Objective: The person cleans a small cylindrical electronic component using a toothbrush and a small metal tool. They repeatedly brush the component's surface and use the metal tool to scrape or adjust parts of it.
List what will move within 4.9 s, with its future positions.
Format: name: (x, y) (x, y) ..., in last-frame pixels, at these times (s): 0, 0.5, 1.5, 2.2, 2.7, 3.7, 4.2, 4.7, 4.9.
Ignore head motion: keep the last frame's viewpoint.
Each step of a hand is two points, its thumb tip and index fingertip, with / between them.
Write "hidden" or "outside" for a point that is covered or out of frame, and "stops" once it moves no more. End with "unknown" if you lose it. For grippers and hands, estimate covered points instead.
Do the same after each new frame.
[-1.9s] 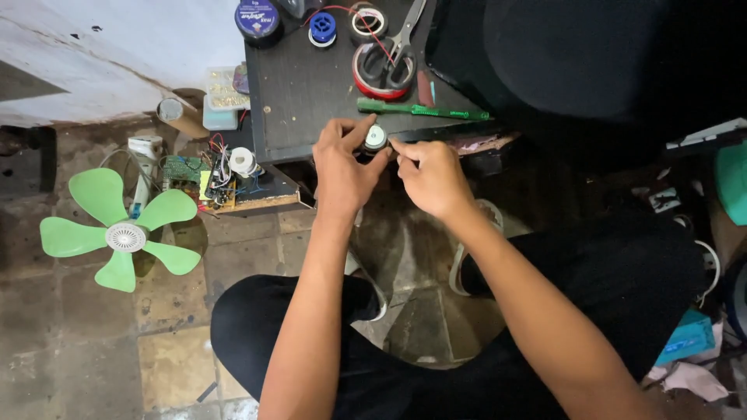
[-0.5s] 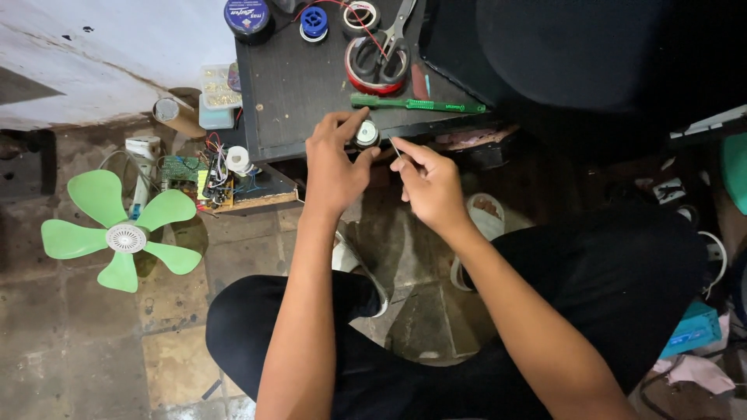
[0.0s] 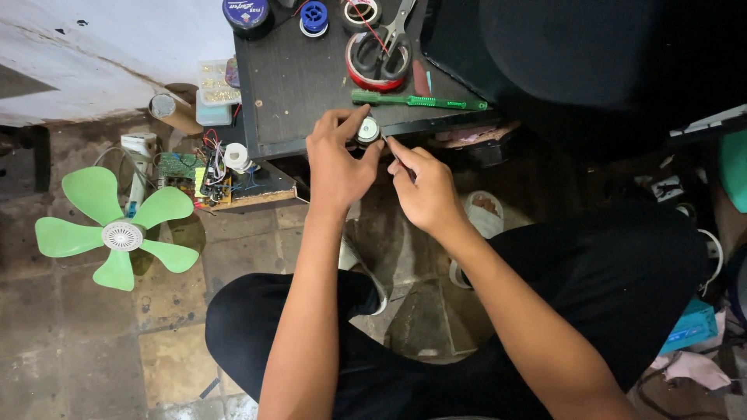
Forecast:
small red-handled metal tool: (398, 157) (389, 145) stops
right hand: (399, 167)/(389, 140) (395, 160)/(389, 138) (395, 156)/(386, 139) (394, 146)/(384, 133) (399, 169)/(392, 142) (398, 166)/(388, 138) (397, 169)/(388, 140) (397, 179)/(388, 145) (399, 180)/(389, 142)

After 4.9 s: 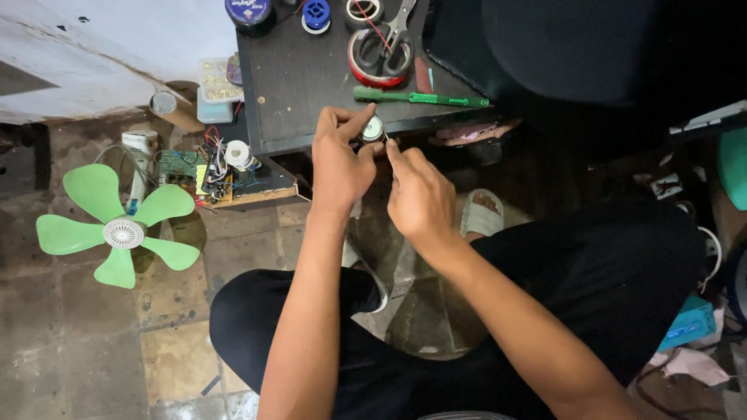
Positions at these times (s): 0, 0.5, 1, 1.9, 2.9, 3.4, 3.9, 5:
small red-handled metal tool: (388, 139) (386, 139) (387, 137) (388, 134) (407, 154) (404, 149) (409, 140) (402, 158)
right hand: (400, 178)/(390, 140) (396, 179)/(389, 142) (395, 180)/(389, 141) (397, 174)/(389, 137) (397, 163)/(391, 139) (395, 154)/(387, 131) (402, 149)/(400, 126) (397, 166)/(395, 145)

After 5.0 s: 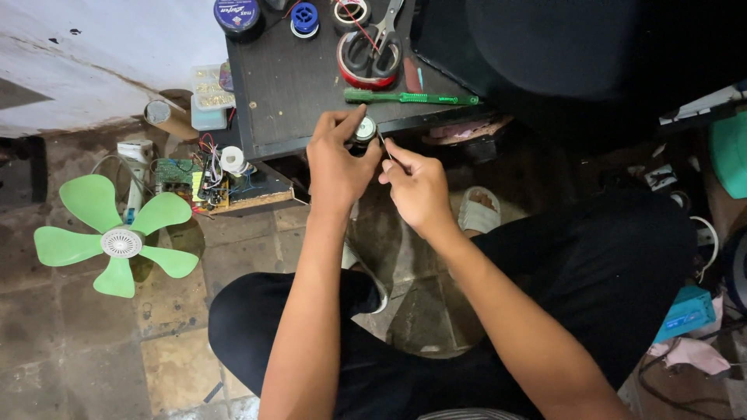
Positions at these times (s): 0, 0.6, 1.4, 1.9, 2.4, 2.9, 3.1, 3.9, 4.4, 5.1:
small round metal speaker component: (364, 129) (364, 130) (364, 130) (366, 130) (366, 130) (365, 130) (365, 129) (359, 135) (307, 124) (322, 129)
small red-handled metal tool: (393, 157) (394, 155) (393, 156) (385, 141) (382, 140) (381, 138) (381, 139) (414, 156) (414, 102) (405, 102)
left hand: (375, 140)/(363, 107) (372, 140)/(360, 105) (372, 140)/(360, 104) (374, 141)/(360, 105) (374, 140)/(361, 104) (375, 141)/(361, 105) (373, 140)/(361, 104) (371, 151)/(357, 112) (320, 143)/(294, 88) (340, 149)/(305, 77)
right hand: (388, 165)/(386, 145) (389, 158)/(386, 137) (388, 163)/(384, 142) (391, 169)/(385, 143) (392, 174)/(386, 141) (393, 176)/(383, 140) (394, 176)/(383, 142) (406, 164)/(404, 140) (423, 110)/(425, 104) (421, 115)/(422, 108)

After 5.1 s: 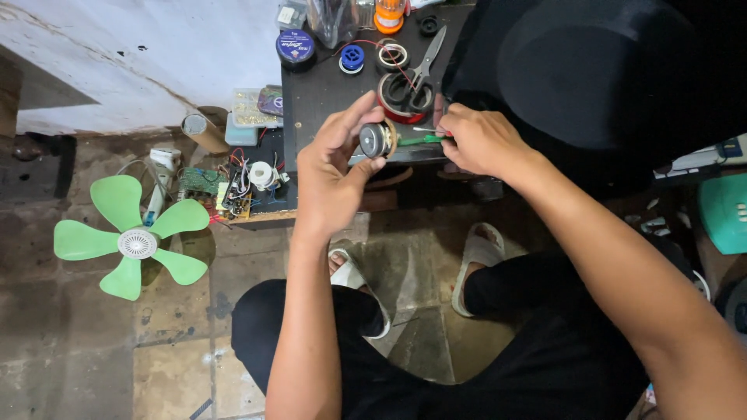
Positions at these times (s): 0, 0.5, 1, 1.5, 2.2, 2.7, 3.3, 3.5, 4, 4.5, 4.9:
small round metal speaker component: (377, 139) (381, 137) (383, 138) (387, 141) (382, 137) (349, 144) (423, 197) (443, 189) (440, 177) (446, 170) (448, 169)
small red-handled metal tool: (434, 131) (467, 155) (478, 197) (486, 197) (473, 236) (470, 224) (466, 204) (464, 195) (463, 189) (472, 185) (471, 180)
green toothbrush: (437, 140) (443, 148) (447, 195) (454, 191) (429, 229) (414, 135) (415, 123) stops
left hand: (387, 158)/(373, 95) (393, 159)/(365, 90) (394, 158)/(365, 95) (402, 161)/(371, 92) (392, 157)/(364, 98) (323, 131)/(358, 103) (404, 169)/(451, 179) (425, 165)/(468, 182) (425, 161)/(461, 169) (434, 162)/(461, 159) (438, 163)/(462, 158)
right hand: (447, 143)/(449, 137) (450, 165)/(451, 149) (459, 207)/(447, 196) (462, 205)/(449, 182) (447, 247)/(429, 228) (420, 145)/(416, 135) (470, 200)/(458, 184) (490, 197)/(473, 186) (482, 185)/(467, 179) (503, 179)/(478, 175) (504, 174)/(476, 172)

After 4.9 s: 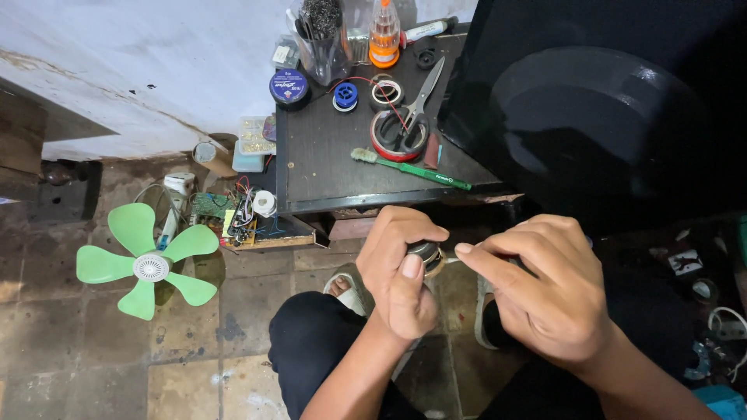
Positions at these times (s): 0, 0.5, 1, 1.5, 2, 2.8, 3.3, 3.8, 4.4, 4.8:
small round metal speaker component: (426, 257) (429, 257) (423, 249) (425, 252) (431, 254) (374, 239) (388, 243) (399, 248) (395, 247) (403, 248)
small red-handled metal tool: (456, 259) (454, 255) (453, 236) (452, 257) (453, 256) (457, 231) (429, 257) stops
left hand: (411, 257)/(445, 238) (417, 259)/(448, 237) (400, 248)/(439, 233) (407, 246)/(446, 239) (419, 252)/(453, 240) (351, 228)/(393, 229) (366, 227)/(407, 242) (373, 228)/(426, 239) (367, 227)/(423, 237) (377, 228)/(429, 238)
right hand: (493, 255)/(462, 251) (494, 252)/(460, 247) (494, 234)/(459, 232) (490, 249)/(460, 246) (495, 250)/(461, 247) (481, 228)/(459, 225) (469, 255)/(439, 246) (471, 252)/(438, 247) (457, 256)/(437, 249) (464, 253)/(436, 247)

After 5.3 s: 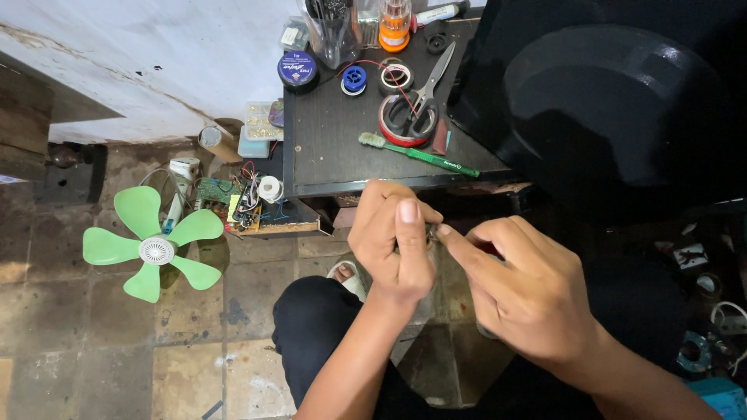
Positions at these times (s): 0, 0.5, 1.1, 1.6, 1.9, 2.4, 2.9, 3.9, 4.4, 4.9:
small round metal speaker component: (430, 232) (414, 223) (379, 224) (407, 223) (394, 221) (334, 209) (337, 215) (344, 207) (379, 212) (383, 210)
green toothbrush: (420, 155) (420, 155) (420, 155) (420, 155) (420, 155) (414, 153) (414, 161) (464, 213) (388, 158) (392, 162)
left hand: (404, 205)/(440, 220) (384, 185)/(429, 216) (352, 180)/(391, 221) (385, 178)/(420, 219) (372, 176)/(409, 215) (288, 170)/(342, 201) (277, 182)/(357, 206) (294, 166)/(352, 206) (362, 166)/(396, 204) (366, 168)/(400, 198)
right hand: (483, 239)/(441, 232) (474, 229)/(436, 223) (453, 239)/(436, 225) (446, 243)/(443, 237) (452, 229)/(453, 236) (431, 167)/(438, 163) (438, 172)/(427, 167) (479, 215)/(475, 213) (415, 158)/(425, 153) (444, 149)/(449, 161)

